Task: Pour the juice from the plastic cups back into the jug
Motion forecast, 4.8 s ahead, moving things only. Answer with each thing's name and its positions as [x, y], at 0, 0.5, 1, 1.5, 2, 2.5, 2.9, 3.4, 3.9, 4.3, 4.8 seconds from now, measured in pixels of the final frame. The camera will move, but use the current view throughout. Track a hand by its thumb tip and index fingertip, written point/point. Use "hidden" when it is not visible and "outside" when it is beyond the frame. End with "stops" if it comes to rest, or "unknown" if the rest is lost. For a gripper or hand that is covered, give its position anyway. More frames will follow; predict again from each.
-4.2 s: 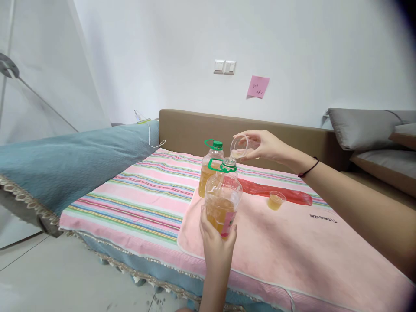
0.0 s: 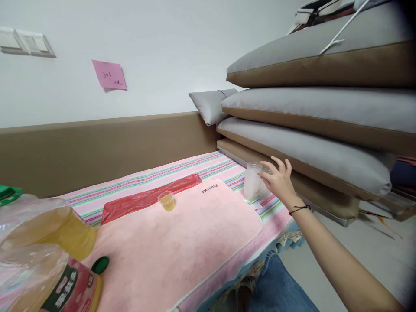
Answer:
clear plastic cup: [167, 201] [167, 201] [167, 201] [157, 213] [59, 239] outside outside outside outside outside outside
right hand: [264, 175]/[259, 177] [261, 185]/[253, 176] [173, 217]/[178, 200] [154, 216]/[163, 203] [66, 236]/[87, 208] outside outside outside outside outside outside

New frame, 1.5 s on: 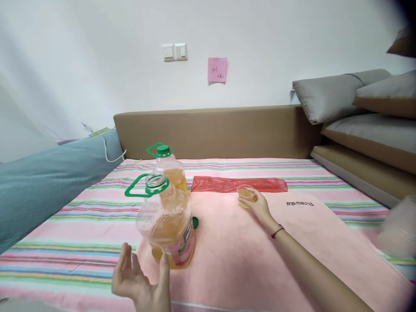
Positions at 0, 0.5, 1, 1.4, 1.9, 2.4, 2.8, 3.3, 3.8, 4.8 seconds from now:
clear plastic cup: [246, 197] [214, 185] [170, 183] [157, 184] [163, 177] [167, 169] [164, 168] [158, 168] [161, 165] [217, 198]
left hand: [169, 254]/[124, 256] [171, 255]/[137, 245] [170, 262]/[139, 247] [169, 267]/[139, 249] [168, 268]/[139, 249] [169, 268]/[138, 250] [168, 267]/[135, 251] [167, 266]/[135, 251] [166, 266]/[134, 251] [163, 262]/[122, 252]
right hand: [239, 198]/[245, 189] [208, 185]/[212, 169] [167, 188]/[174, 165] [155, 191]/[164, 168] [160, 187]/[166, 163] [166, 185]/[168, 156] [161, 184]/[164, 154] [156, 184]/[156, 156] [162, 181]/[148, 160] [221, 199]/[205, 187]

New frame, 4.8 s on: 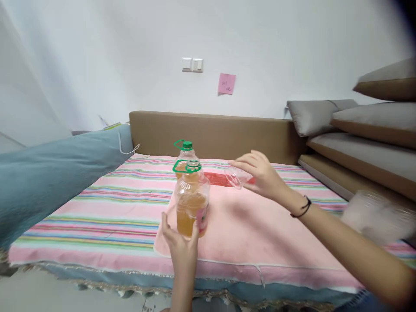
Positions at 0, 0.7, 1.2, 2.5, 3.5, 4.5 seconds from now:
clear plastic cup: [237, 175] [312, 208] [364, 169] [377, 199] hidden hidden
green jug cap: hidden [214, 200] [214, 200] [214, 200] hidden [194, 163]
left hand: [194, 221]/[164, 213] [344, 217]/[323, 202] [397, 176]/[367, 166] [267, 233]/[268, 224] [205, 228]/[178, 217] [196, 225]/[175, 221]
right hand: [240, 176]/[231, 166] [337, 212]/[329, 205] [362, 209]/[343, 208] [325, 248]/[337, 238] [203, 209]/[200, 207] [198, 168]/[186, 164]

